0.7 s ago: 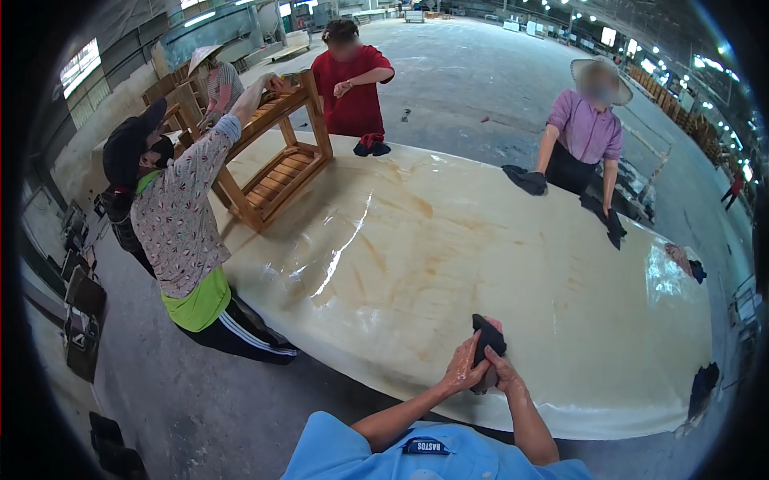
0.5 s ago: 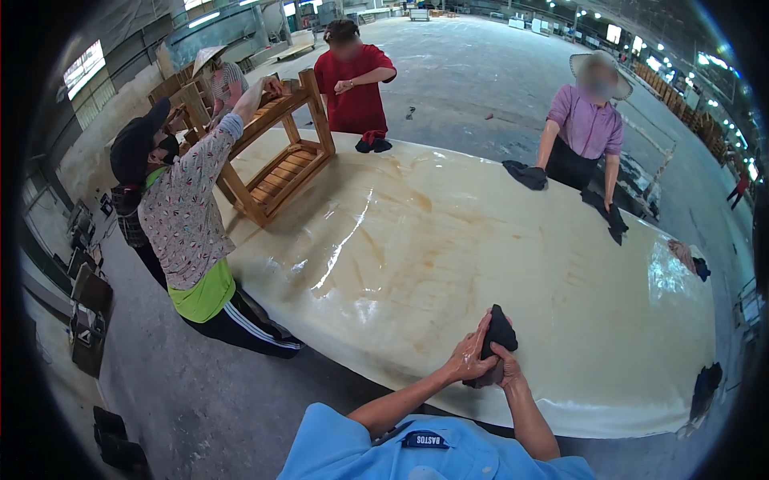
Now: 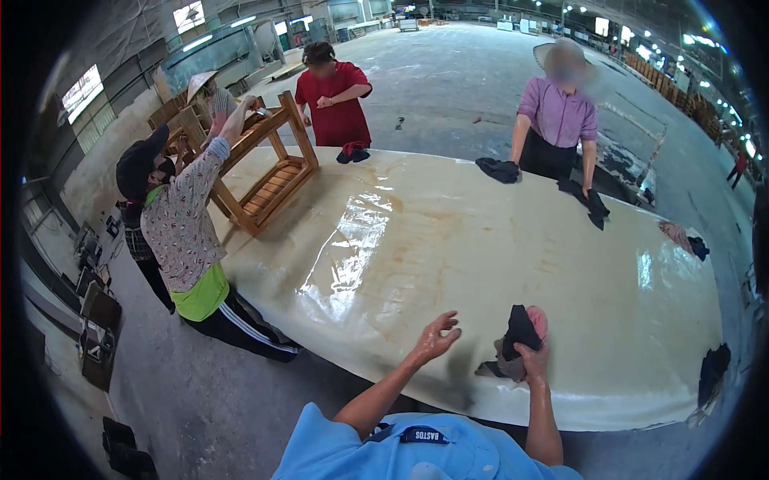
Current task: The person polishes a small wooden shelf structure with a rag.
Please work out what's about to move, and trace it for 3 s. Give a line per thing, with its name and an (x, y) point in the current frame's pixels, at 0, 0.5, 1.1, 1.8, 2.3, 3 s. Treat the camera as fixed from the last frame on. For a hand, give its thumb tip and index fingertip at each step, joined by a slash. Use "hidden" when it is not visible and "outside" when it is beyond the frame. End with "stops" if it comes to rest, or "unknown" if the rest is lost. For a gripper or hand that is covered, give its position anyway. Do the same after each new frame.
bundle of dark and pink rags: (519, 340) (515, 342) (517, 341) (515, 342) (513, 339) (484, 347)
small wooden slatted shelf: (258, 164) (258, 164) (258, 164) (258, 164) (258, 164) (282, 177)
left hand: (459, 332)/(454, 311) (410, 335)/(403, 325) (399, 330)/(392, 322) (385, 329)/(380, 322) (254, 220)/(254, 214) (249, 187)/(250, 189)
right hand: (519, 342)/(519, 337) (510, 354)/(531, 331) (511, 353)/(532, 331) (514, 352)/(533, 332) (512, 352)/(532, 330) (483, 358)/(506, 341)

